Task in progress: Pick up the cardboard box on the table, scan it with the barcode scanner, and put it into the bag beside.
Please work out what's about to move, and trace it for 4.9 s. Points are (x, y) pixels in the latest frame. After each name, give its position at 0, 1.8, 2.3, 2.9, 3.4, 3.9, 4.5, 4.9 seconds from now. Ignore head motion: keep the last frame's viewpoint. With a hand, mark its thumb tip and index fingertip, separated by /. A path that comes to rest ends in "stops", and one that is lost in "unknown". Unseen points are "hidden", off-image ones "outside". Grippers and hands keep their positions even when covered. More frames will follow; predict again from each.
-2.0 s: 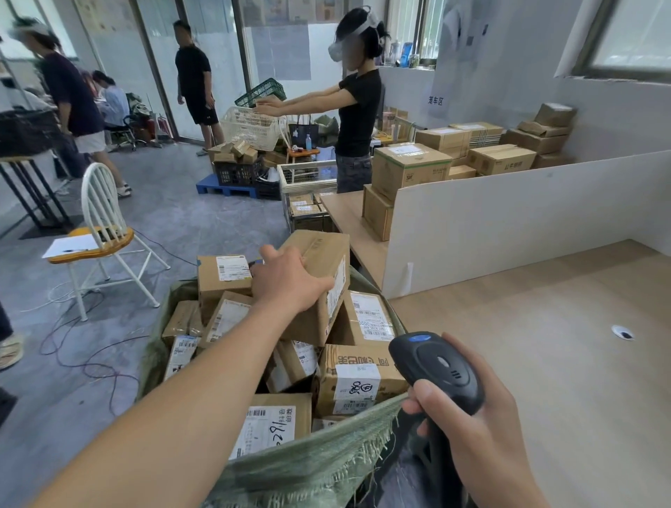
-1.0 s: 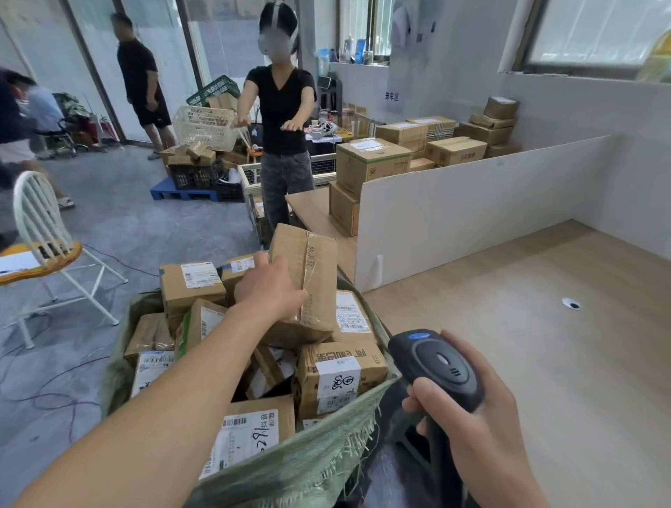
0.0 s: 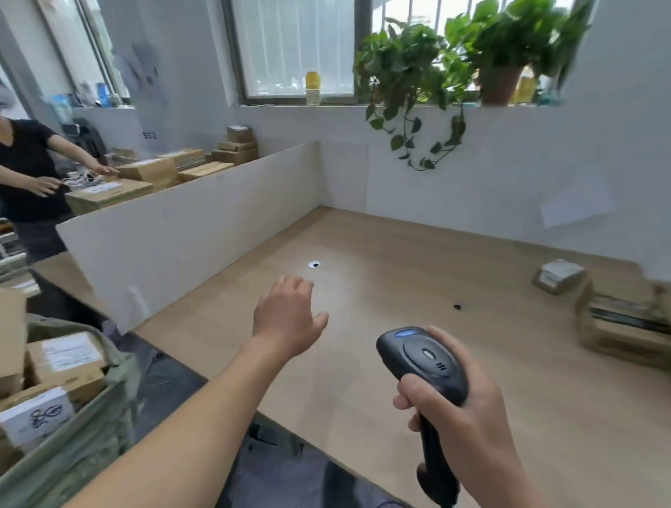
black barcode scanner: (424, 367) outside outside outside (623, 338) (541, 358) (413, 326) (344, 334)
COOLMAN box with black tape: (624, 330) outside outside (664, 335) (512, 384) (447, 374) (368, 283) (285, 307)
left hand: (325, 305)/(311, 279) (633, 344)/(625, 316) unknown
right hand: (406, 396)/(420, 332) outside unknown

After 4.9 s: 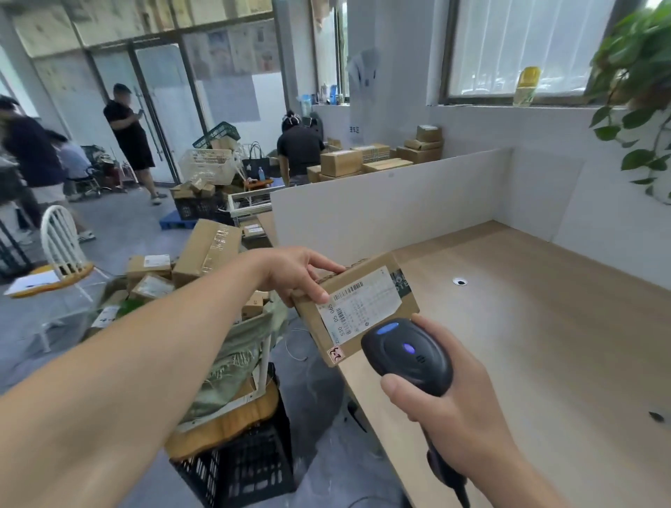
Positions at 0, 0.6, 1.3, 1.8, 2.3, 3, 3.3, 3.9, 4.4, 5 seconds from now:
black barcode scanner: (408, 357) (283, 291) (187, 251) (178, 253) (199, 268) (141, 256) (126, 252) (152, 252) (157, 254) (166, 257)
COOLMAN box with black tape: (356, 307) (276, 269) (192, 241) (174, 247) (140, 245) (71, 264) (85, 245) (156, 247) stops
left hand: (325, 303)/(346, 273) (250, 268)/(274, 243) (171, 242)/(198, 220) (154, 250)/(176, 225) (122, 252)/(124, 231) (62, 261)/(59, 265) (72, 243)/(74, 249) (149, 236)/(144, 244) (142, 251)/(145, 249) (161, 225)/(161, 218)
right hand: (384, 393)/(392, 331) (266, 319)/(273, 270) (163, 272)/(192, 230) (157, 274)/(181, 235) (179, 293)/(197, 250) (122, 271)/(142, 237) (105, 270)/(134, 240) (129, 266)/(164, 240) (129, 270)/(167, 244) (144, 274)/(176, 244)

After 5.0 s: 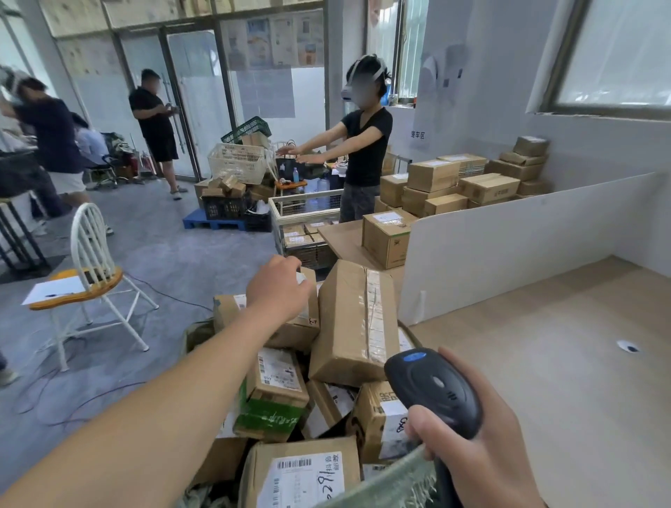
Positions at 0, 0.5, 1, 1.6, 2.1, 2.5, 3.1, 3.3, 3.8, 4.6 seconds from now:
black barcode scanner: (434, 392) outside hidden hidden hidden hidden hidden hidden hidden hidden
left hand: (306, 276)/(298, 261) outside/(623, 341) unknown
right hand: (411, 440)/(428, 354) outside unknown

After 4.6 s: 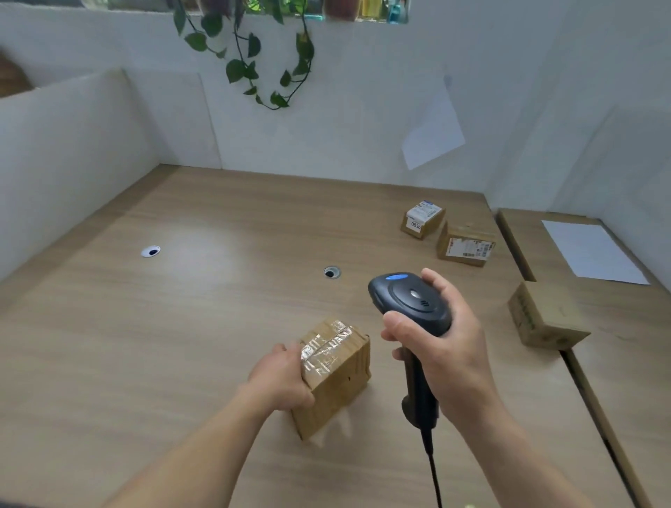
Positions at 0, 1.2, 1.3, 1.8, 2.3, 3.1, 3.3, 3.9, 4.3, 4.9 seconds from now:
black barcode scanner: (412, 312) (473, 397) (468, 402) (458, 426) outside hidden hidden hidden hidden hidden
crumpled taped cardboard box: (330, 375) (284, 438) (278, 435) (257, 426) (123, 432) outside outside outside outside outside
left hand: (310, 395)/(299, 359) (360, 468)/(279, 435) (347, 477)/(283, 427) (292, 487)/(218, 432) outside/(58, 451) unknown
right hand: (385, 324)/(419, 267) (465, 432)/(457, 344) (460, 442)/(452, 348) (449, 479)/(436, 368) outside/(235, 503) unknown

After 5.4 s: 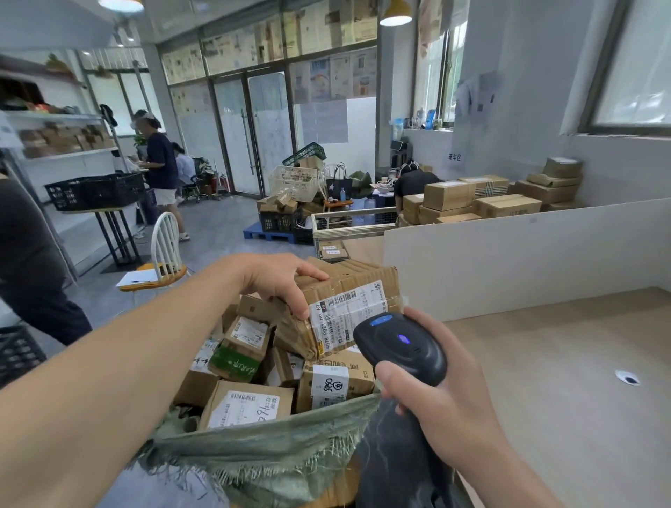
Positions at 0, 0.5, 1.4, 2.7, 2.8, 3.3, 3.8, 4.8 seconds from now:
black barcode scanner: (402, 349) (356, 322) (283, 323) (314, 333) (330, 340) outside hidden hidden
crumpled taped cardboard box: (344, 307) (284, 256) (258, 261) (271, 296) stops
left hand: (307, 316)/(333, 278) (252, 265)/(258, 241) (248, 276)/(225, 255) (292, 289)/(285, 268) (314, 298)/(308, 274) (620, 454)/(598, 380) unknown
right hand: (380, 383)/(395, 312) (337, 336)/(355, 288) (263, 341)/(285, 296) (291, 350)/(317, 307) (307, 359)/(339, 314) outside unknown

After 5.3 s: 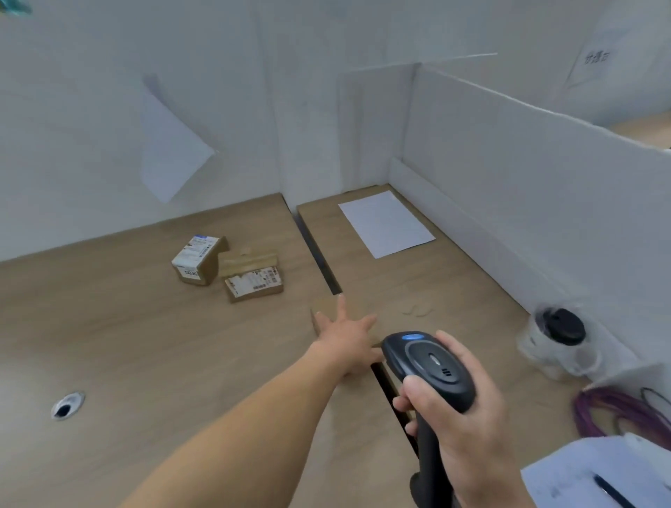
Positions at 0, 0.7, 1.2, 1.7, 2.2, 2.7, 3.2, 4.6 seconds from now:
black barcode scanner: (429, 374) (424, 362) outside outside hidden hidden hidden hidden
small cardboard box with green print: (333, 319) (331, 345) outside outside outside outside hidden hidden
left hand: (384, 349)/(374, 312) (366, 382)/(362, 349) outside outside outside unknown
right hand: (400, 385)/(430, 333) (407, 369)/(422, 323) outside/(218, 478) outside unknown

